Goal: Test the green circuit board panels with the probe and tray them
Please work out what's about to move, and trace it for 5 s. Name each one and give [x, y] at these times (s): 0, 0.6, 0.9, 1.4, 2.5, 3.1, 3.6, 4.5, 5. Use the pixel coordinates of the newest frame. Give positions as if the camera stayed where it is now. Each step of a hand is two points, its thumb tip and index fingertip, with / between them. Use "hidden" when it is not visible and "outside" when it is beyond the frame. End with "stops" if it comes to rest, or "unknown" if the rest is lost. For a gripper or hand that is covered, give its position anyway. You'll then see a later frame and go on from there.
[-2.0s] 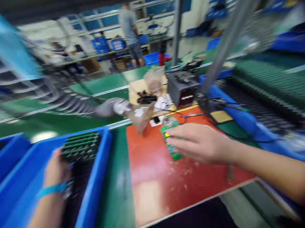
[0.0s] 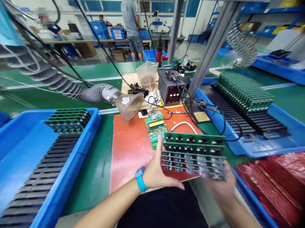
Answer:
stack of green circuit board panels: [193, 156] [168, 162] [168, 165] [164, 159] stops
test probe with white-wrapped cable: [199, 160] [199, 160] [199, 160] [199, 162] [194, 161] [193, 162] [193, 163] [191, 162] [191, 162]
left hand: [184, 184]/[158, 134] [162, 172]/[153, 148] [163, 167]/[156, 155] [162, 182]/[152, 146] [160, 176]/[157, 152] [160, 176]/[157, 152] [163, 190]/[157, 152] [159, 183]/[159, 165] [159, 185]/[154, 164]
right hand: [201, 172]/[210, 153] [176, 168]/[177, 150] [175, 161]/[176, 156] [195, 163]/[200, 153] [189, 164]/[191, 159] [187, 165]/[188, 160] [187, 167]/[190, 162] [186, 163]/[183, 161] [186, 164]/[183, 162]

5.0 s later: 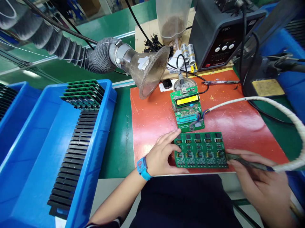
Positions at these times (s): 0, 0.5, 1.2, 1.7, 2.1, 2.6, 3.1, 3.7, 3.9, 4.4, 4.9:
test probe with white-wrapped cable: [247, 163] [248, 162] [248, 161] [243, 160] [236, 162] stops
right hand: [232, 159]/[230, 158] [232, 159]/[231, 156] [233, 160]/[243, 159] [227, 160]/[234, 157] [220, 162]/[225, 158] [219, 160]/[226, 161] [221, 163]/[225, 159] stops

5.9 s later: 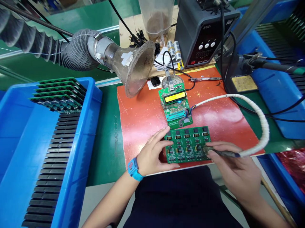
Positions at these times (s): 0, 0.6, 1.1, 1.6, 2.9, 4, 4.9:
test probe with white-wrapped cable: [223, 153] [210, 154] [210, 155] [211, 151] [211, 151] [211, 151] [211, 154]
right hand: [211, 153]/[214, 151] [199, 154]/[201, 152] [198, 153]/[201, 152] [199, 152]/[202, 149] [201, 152]/[201, 149] [199, 151]/[202, 149] [200, 154]/[202, 151]

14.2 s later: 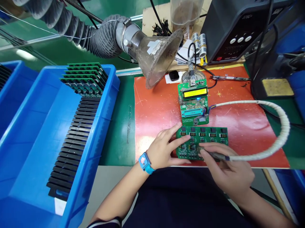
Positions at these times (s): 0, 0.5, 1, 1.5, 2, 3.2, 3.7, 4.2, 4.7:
test probe with white-wrapped cable: [214, 155] [215, 155] [215, 155] [215, 155] [215, 155] [220, 152] [208, 151] stops
left hand: [190, 166]/[191, 137] [191, 166]/[189, 143] [191, 168]/[181, 146] [191, 168]/[183, 141] [185, 155]/[187, 138] [190, 157]/[188, 138] [191, 157]/[188, 138] [189, 156]/[188, 138] [191, 157]/[187, 138]
right hand: [203, 152]/[204, 149] [203, 152]/[204, 150] [202, 152]/[204, 150] [202, 151]/[205, 150] [203, 151]/[205, 150] [205, 150]/[206, 148] [197, 150]/[197, 147] stops

